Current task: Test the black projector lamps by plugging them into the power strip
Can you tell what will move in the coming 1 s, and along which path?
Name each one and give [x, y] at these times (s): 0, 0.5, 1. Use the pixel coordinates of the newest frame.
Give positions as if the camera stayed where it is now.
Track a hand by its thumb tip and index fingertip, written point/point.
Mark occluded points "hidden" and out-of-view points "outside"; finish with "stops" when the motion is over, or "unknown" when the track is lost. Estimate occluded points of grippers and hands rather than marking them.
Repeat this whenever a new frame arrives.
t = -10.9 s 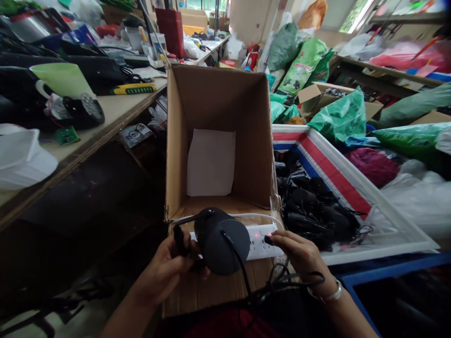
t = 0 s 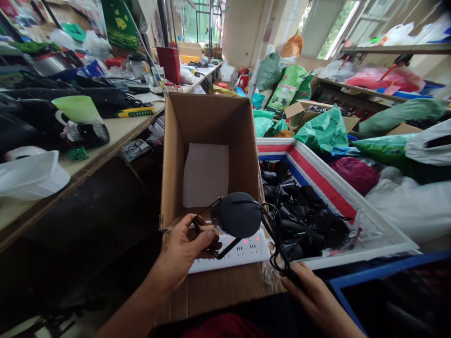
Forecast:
black projector lamp: [237, 216] [248, 228] [247, 242]
left hand: [218, 231]/[205, 225] [222, 238]/[209, 230] [213, 245]/[205, 233]
right hand: [281, 279]/[278, 278] [257, 260]/[256, 244] [256, 240]/[255, 238]

